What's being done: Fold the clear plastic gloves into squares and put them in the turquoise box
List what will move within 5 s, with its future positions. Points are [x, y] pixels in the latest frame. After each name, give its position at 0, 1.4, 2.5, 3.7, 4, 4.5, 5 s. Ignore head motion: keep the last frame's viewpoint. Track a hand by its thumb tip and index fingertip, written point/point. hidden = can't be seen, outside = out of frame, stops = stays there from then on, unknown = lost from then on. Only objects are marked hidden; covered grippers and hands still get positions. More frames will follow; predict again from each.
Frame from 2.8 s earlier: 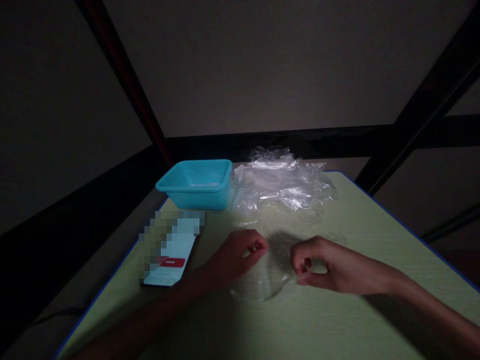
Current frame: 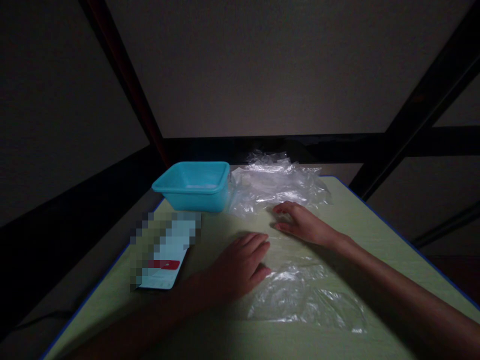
left hand: [268, 270]/[273, 250] [277, 274]/[283, 255] [250, 249]/[263, 232] [254, 252]/[268, 240] [254, 252]/[267, 239] [242, 244]/[256, 231] [238, 252]/[258, 246]
right hand: [275, 225]/[272, 214] [277, 224]/[277, 230] [283, 250]/[279, 247] [283, 266]/[270, 244] [285, 270]/[271, 244] [301, 236]/[294, 240] [297, 229]/[292, 231]

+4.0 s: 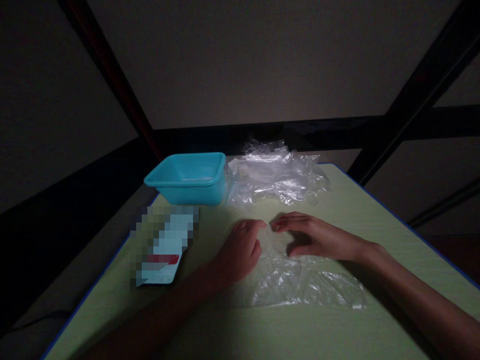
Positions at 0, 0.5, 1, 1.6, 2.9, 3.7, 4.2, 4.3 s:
clear plastic glove: [281, 267] [279, 268] [280, 270] [279, 275] [297, 274] [288, 271] stops
left hand: [255, 242]/[267, 229] [242, 236]/[256, 222] [238, 243]/[258, 236] [243, 255]/[265, 251] [257, 255]/[270, 235] [247, 237]/[254, 228] stops
right hand: [286, 258]/[271, 234] [302, 224]/[294, 229] [298, 217]/[292, 220] [293, 219]/[283, 216] [303, 217]/[286, 213] [313, 213]/[295, 204] [309, 213]/[293, 210] [308, 213]/[293, 210]

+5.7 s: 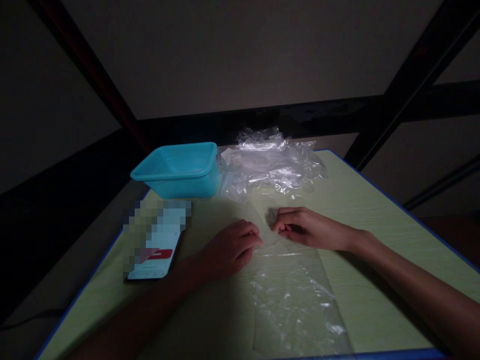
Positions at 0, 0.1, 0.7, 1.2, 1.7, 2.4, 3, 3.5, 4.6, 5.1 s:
clear plastic glove: [287, 260] [286, 260] [286, 261] [283, 261] [283, 268] [283, 270] [281, 269] [282, 268] [283, 269] [282, 249]
left hand: [253, 245]/[262, 248] [252, 246]/[262, 249] [250, 240]/[261, 242] [238, 247]/[250, 255] [239, 250]/[248, 259] [262, 315]/[258, 284] [257, 281]/[255, 283] [257, 291]/[258, 284] [252, 275]/[256, 283] [249, 262]/[251, 272]
right hand: [283, 232]/[278, 241] [283, 232]/[279, 240] [280, 229]/[278, 238] outside/[296, 291] [338, 357]/[298, 320] [341, 303]/[299, 285] [332, 327]/[305, 288] [335, 306]/[307, 286] [335, 291]/[304, 281] [320, 260]/[316, 276]

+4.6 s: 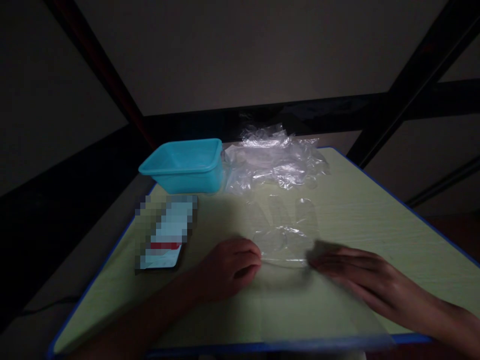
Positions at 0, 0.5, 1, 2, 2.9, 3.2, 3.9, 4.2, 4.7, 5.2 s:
clear plastic glove: [287, 260] [286, 241] [284, 230] [283, 227] stops
left hand: [258, 265]/[261, 273] [255, 253]/[256, 262] [254, 251]/[257, 256] [248, 242]/[247, 219] [249, 254]/[251, 218] [251, 255]/[252, 221] [275, 315]/[281, 248] [275, 314]/[280, 249] [274, 312]/[280, 251] [262, 272]/[272, 256]
right hand: [338, 280]/[308, 271] [323, 251]/[319, 267] [308, 243]/[302, 238] [308, 232]/[310, 208] [310, 233]/[309, 209] [314, 231]/[313, 209] [309, 301]/[295, 243] [309, 301]/[298, 244] [311, 292]/[296, 241] [329, 266]/[311, 250]

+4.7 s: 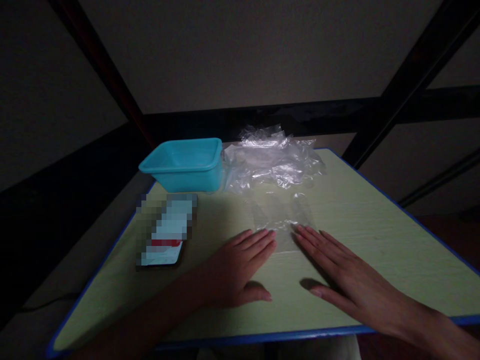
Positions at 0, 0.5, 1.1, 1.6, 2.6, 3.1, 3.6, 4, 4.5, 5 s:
clear plastic glove: [282, 223] [282, 222] [281, 223] [280, 219] [289, 246] [280, 242] [279, 243] [280, 241] [276, 237] [276, 254]
left hand: [274, 305]/[279, 247] [262, 267]/[272, 252] [262, 260]/[273, 241] [264, 257]/[268, 250] [250, 203]/[245, 206] [256, 222]/[261, 210] [276, 247]/[271, 216] [253, 215]/[253, 199] [241, 202]/[246, 204] [234, 200]/[240, 203]
right hand: [308, 286]/[294, 237] [326, 261]/[308, 247] [323, 243]/[303, 242] [322, 241]/[311, 241] [303, 207]/[310, 215] [297, 216]/[285, 206] [284, 254]/[272, 216] [294, 239]/[276, 207] [295, 232]/[280, 214] [308, 237]/[299, 238]

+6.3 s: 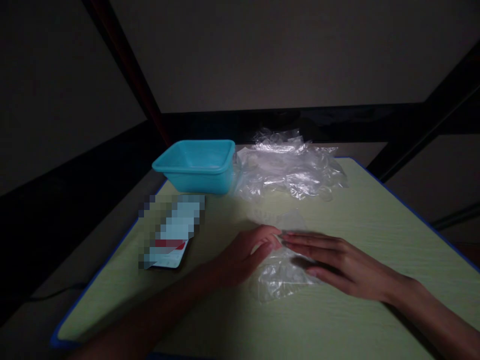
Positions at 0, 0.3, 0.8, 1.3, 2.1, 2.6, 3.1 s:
left hand: [275, 242]/[283, 240] [271, 238]/[278, 235] [256, 237]/[256, 245] [244, 229]/[241, 240] [279, 276]/[284, 273] [275, 269]/[278, 268] [277, 267]/[278, 268]
right hand: [305, 272]/[281, 248] [306, 266]/[287, 257] [306, 264]/[288, 255] [307, 265]/[287, 256] [323, 273]/[314, 272] [326, 284]/[330, 296] [324, 285]/[328, 298]

